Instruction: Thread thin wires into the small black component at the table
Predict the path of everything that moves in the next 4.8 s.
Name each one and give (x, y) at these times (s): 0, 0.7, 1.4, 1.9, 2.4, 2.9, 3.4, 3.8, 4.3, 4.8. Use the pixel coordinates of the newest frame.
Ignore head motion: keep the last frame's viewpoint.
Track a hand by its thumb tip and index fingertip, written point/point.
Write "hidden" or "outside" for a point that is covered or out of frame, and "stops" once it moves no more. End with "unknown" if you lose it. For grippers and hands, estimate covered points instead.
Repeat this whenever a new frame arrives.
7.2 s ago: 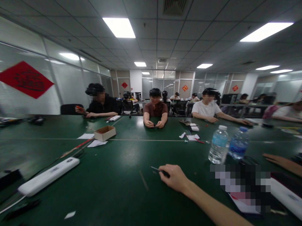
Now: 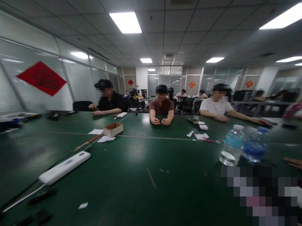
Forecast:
black-handled screwdriver: hidden hidden hidden (156, 172) (172, 166) (171, 165) (170, 166) (170, 167) (170, 167) (171, 169)
small black plastic component: hidden hidden hidden (136, 175) (160, 158) (157, 156) (155, 160) (155, 160) (155, 160) (156, 162)

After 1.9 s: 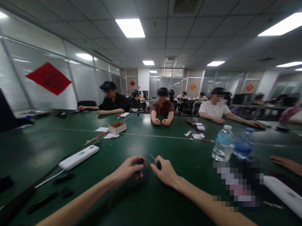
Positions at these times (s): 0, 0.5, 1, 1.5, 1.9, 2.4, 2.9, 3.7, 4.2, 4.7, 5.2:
black-handled screwdriver: (156, 161) (170, 158) (169, 157) (168, 158) (168, 159) (168, 159) (168, 161) (168, 160) (168, 160) (169, 160) (167, 163)
small black plastic component: (141, 162) (160, 152) (157, 150) (155, 153) (155, 153) (156, 153) (156, 155) (155, 154) (155, 154) (156, 155) (157, 156)
left hand: (144, 166)/(146, 162) (161, 152)/(162, 150) (157, 148)/(160, 148) (159, 155)/(161, 152) (159, 156)/(160, 152) (159, 156)/(160, 152) (159, 158)/(161, 154) (159, 157)/(160, 154) (159, 156)/(160, 154) (159, 157)/(161, 155) (160, 159)/(161, 156)
right hand: (152, 166)/(156, 167) (170, 160)/(170, 158) (170, 159)/(169, 156) (169, 161)/(167, 158) (169, 161)/(167, 159) (169, 161)/(167, 159) (169, 163)/(167, 161) (169, 162)/(167, 161) (169, 162)/(167, 161) (169, 162)/(168, 162) (168, 166)/(166, 166)

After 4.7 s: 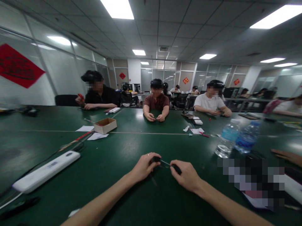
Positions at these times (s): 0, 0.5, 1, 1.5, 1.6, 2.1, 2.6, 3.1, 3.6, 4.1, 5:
black-handled screwdriver: (171, 165) (170, 169) (170, 165) (170, 165) (170, 165) (171, 166) (171, 166) (170, 172) (170, 165) stops
right hand: (173, 168)/(170, 167) (172, 174)/(169, 173) (172, 168)/(170, 167) (172, 167)/(169, 167) (172, 168)/(169, 167) (172, 169)/(171, 169) (172, 169)/(171, 170) (171, 175)/(169, 175) (171, 168)/(169, 169) stops

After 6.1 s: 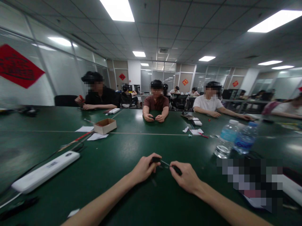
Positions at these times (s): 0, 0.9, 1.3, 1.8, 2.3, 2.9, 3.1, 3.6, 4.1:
black-handled screwdriver: (171, 166) (170, 165) (170, 165) (170, 166) (169, 164) (167, 166) (167, 166) (167, 170) (168, 171)
small black plastic component: (156, 160) (154, 157) (155, 159) (155, 158) (154, 157) (152, 161) (152, 162) (152, 164) (152, 166)
left hand: (159, 162)/(162, 159) (159, 160)/(160, 155) (160, 162)/(161, 157) (159, 161)/(161, 158) (160, 160)/(159, 161) (155, 162)/(157, 163) (156, 158)/(158, 163) (155, 156)/(156, 168) (156, 157)/(156, 169)
right hand: (172, 169)/(170, 170) (171, 168)/(169, 168) (171, 168)/(169, 167) (170, 170)/(168, 170) (171, 168)/(168, 165) (169, 171)/(166, 166) (169, 172)/(166, 166) (169, 175)/(163, 168) (169, 180)/(163, 174)

